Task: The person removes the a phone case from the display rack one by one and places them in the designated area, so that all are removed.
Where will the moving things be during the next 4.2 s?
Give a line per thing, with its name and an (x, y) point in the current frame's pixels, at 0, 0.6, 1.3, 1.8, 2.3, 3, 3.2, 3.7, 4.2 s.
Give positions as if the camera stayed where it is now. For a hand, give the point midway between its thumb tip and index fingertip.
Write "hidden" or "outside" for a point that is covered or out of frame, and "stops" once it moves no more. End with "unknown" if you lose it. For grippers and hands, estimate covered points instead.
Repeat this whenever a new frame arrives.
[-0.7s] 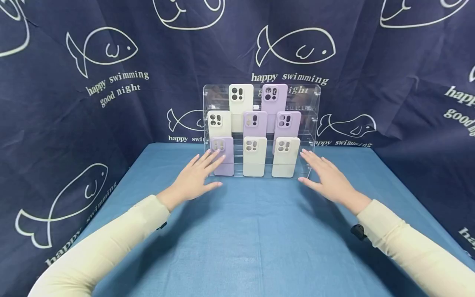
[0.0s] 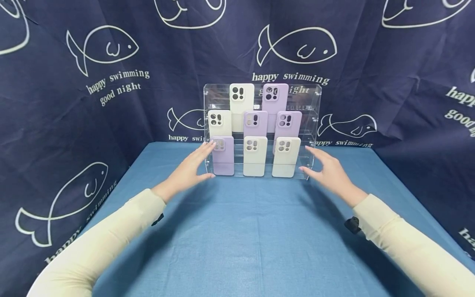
white phone case: (286, 158) (286, 158) (286, 158) (286, 157) (286, 157) (286, 157) (286, 157) (287, 155) (288, 145)
left hand: (219, 160) (209, 153) (207, 151) (211, 151) (210, 152) stops
right hand: (308, 157) (309, 152) (306, 149) (302, 153) (301, 152) (302, 152) (302, 152) (303, 150) (304, 142)

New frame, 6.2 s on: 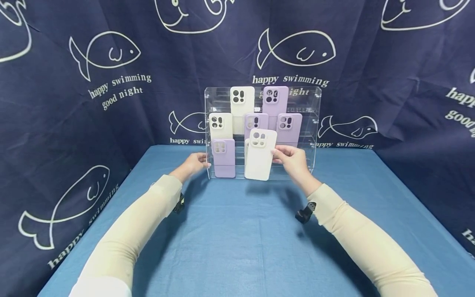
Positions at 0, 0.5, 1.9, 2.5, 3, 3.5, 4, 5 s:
white phone case: (260, 154) (248, 161) (222, 185) (216, 192) (211, 195) (208, 196) (206, 196) (202, 196)
right hand: (277, 149) (264, 156) (237, 178) (231, 186) (225, 189) (222, 190) stops

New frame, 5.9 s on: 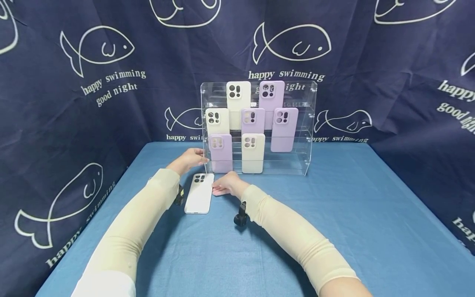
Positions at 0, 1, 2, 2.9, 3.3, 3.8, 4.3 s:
right hand: (217, 187) (216, 184) (224, 176) (232, 167) (235, 162) (242, 161) (249, 151)

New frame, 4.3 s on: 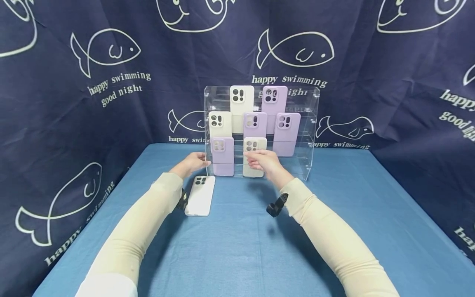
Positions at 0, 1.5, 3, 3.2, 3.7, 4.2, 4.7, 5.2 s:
white phone case: (255, 157) (255, 157) (255, 155) (255, 154) (255, 148) (258, 140) (257, 142) (256, 147)
right hand: (250, 154) (271, 149) (269, 153) (269, 152) (269, 147) (273, 139) (273, 138) (271, 142)

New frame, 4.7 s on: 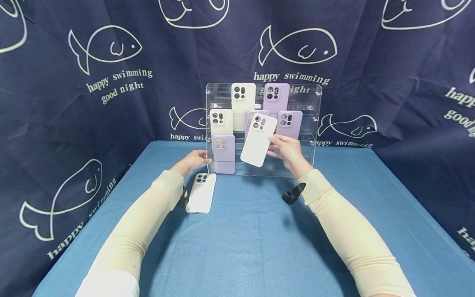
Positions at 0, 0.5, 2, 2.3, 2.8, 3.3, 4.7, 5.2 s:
white phone case: (258, 140) (257, 145) (240, 170) (235, 175) (229, 185) (225, 191) (219, 195) (218, 196)
right hand: (275, 136) (273, 140) (254, 164) (250, 169) (243, 178) (238, 182) (234, 189) (234, 189)

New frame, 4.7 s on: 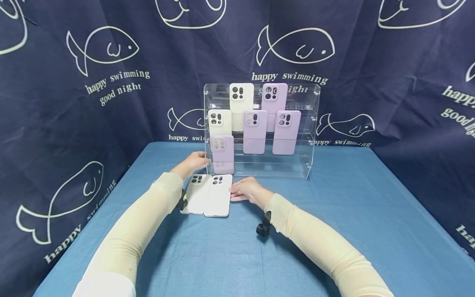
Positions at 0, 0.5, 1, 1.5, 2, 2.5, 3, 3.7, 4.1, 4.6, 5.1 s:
right hand: (233, 190) (233, 190) (233, 190) (237, 184) (236, 180) (236, 174) (237, 162) (240, 147) (241, 144) (237, 147) (235, 151)

